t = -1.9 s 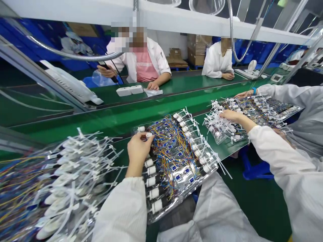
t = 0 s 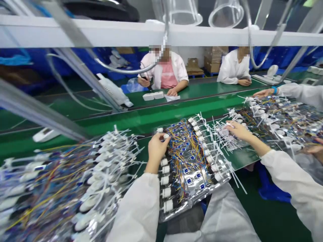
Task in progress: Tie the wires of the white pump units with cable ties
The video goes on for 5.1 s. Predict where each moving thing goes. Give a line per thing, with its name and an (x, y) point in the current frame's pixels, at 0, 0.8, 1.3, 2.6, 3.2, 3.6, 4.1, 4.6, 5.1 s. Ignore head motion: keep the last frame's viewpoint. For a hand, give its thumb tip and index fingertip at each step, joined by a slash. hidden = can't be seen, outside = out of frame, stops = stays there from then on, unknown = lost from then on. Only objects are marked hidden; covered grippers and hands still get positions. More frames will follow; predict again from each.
white cross-shaped tie: (227, 125) (168, 125) (168, 127) (164, 133) (163, 135) (162, 136) (155, 128) hidden hidden
white pump unit with wires: (166, 136) (166, 134) (166, 136) (162, 140) (159, 141) (158, 142) (160, 133) (161, 135) (159, 135)
right hand: (226, 127)/(225, 129) (160, 130)/(167, 128) (164, 133)/(168, 132) (163, 138)/(165, 136) (163, 136)/(165, 137) (164, 137)/(166, 138) (163, 136)/(159, 132) (163, 141)/(161, 141) (187, 131)/(185, 132)

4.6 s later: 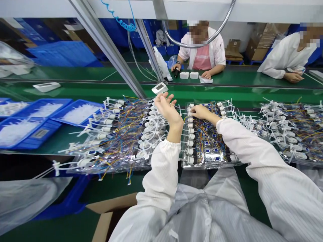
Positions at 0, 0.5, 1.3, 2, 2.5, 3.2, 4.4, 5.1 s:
white cross-shaped tie: hidden hidden (257, 133) (262, 106) (197, 103) (205, 111) (205, 112) (203, 109)
white pump unit with wires: hidden (193, 121) (192, 125) (190, 121) (191, 115) (202, 117) stops
left hand: (159, 98)/(161, 91) (192, 118)/(191, 122) (195, 125)/(193, 124) (190, 127)/(189, 126) (193, 126)/(191, 124) (203, 120)/(203, 117) stops
right hand: (193, 116)/(192, 115) (218, 112)/(216, 113) (254, 136)/(254, 133) (254, 114)/(256, 110) (192, 110)/(196, 108) (202, 114)/(204, 113) (201, 115)/(205, 115) (200, 113)/(203, 113)

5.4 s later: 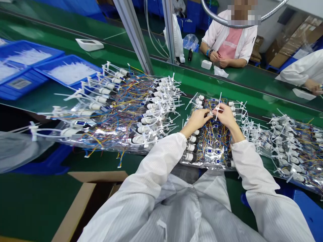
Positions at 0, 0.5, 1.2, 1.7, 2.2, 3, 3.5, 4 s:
white cross-shaped tie: (218, 109) (216, 113) (191, 113) hidden hidden hidden hidden hidden
white cross-shaped tie: hidden hidden hidden hidden (260, 145) (292, 150) (248, 102) (207, 103)
white pump unit with wires: (210, 114) (210, 115) (200, 113) (198, 120) (198, 120) hidden hidden hidden
left hand: (212, 117)/(212, 114) (212, 118)/(212, 115) (177, 92)/(178, 84) (202, 113)/(197, 117) (197, 114)/(195, 114) (200, 114)/(196, 112) (199, 114)/(200, 112) (199, 113)/(197, 110)
right hand: (211, 112)/(216, 111) (212, 115)/(215, 114) (201, 116)/(200, 113) (230, 115)/(227, 114) (260, 150)/(261, 151) (288, 151)/(291, 149) (241, 109)/(241, 109) (201, 103)/(205, 104)

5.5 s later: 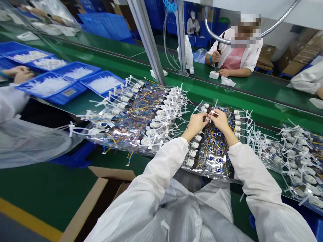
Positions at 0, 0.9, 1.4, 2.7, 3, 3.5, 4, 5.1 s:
white cross-shaped tie: (212, 113) (210, 114) (213, 112) (209, 113) (210, 114) (208, 115) (202, 110) hidden
left hand: (209, 121)/(210, 117) (207, 121)/(209, 115) (208, 121)/(208, 115) (208, 120)/(208, 112) (208, 119)/(208, 112) (206, 120)/(208, 113) (205, 116)/(202, 109) (208, 116)/(206, 114)
right hand: (207, 115)/(211, 115) (207, 117)/(210, 117) (206, 116)/(211, 116) (207, 116)/(209, 116) (208, 117)/(211, 117) (206, 116)/(209, 117) (206, 119)/(205, 115) (262, 113)/(263, 111)

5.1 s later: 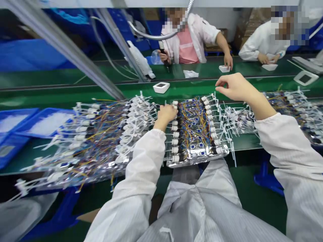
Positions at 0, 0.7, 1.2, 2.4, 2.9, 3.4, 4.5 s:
white cross-shaped tie: hidden (232, 122) (247, 110) (178, 95) (180, 96) (181, 100) (180, 99)
left hand: (179, 111)/(177, 110) (179, 105)/(177, 103) (179, 106)/(178, 102) (180, 105)/(181, 102) (181, 105)/(181, 103) stops
right hand: (214, 89)/(217, 87) (232, 123)/(232, 125) (247, 112)/(249, 111) (174, 99)/(180, 97) (176, 101)/(182, 100) (180, 102)/(182, 102) (181, 103)/(182, 102)

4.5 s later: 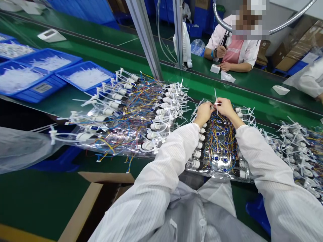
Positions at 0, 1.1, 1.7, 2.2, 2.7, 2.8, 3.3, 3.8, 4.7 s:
white cross-shaped tie: (217, 103) (199, 106) stops
left hand: (213, 109)/(213, 107) (268, 132)/(253, 133) outside outside/(305, 223) (290, 199)/(281, 189) (291, 197)/(278, 185) (287, 193)/(278, 185) (288, 194)/(277, 185) (290, 195)/(276, 184)

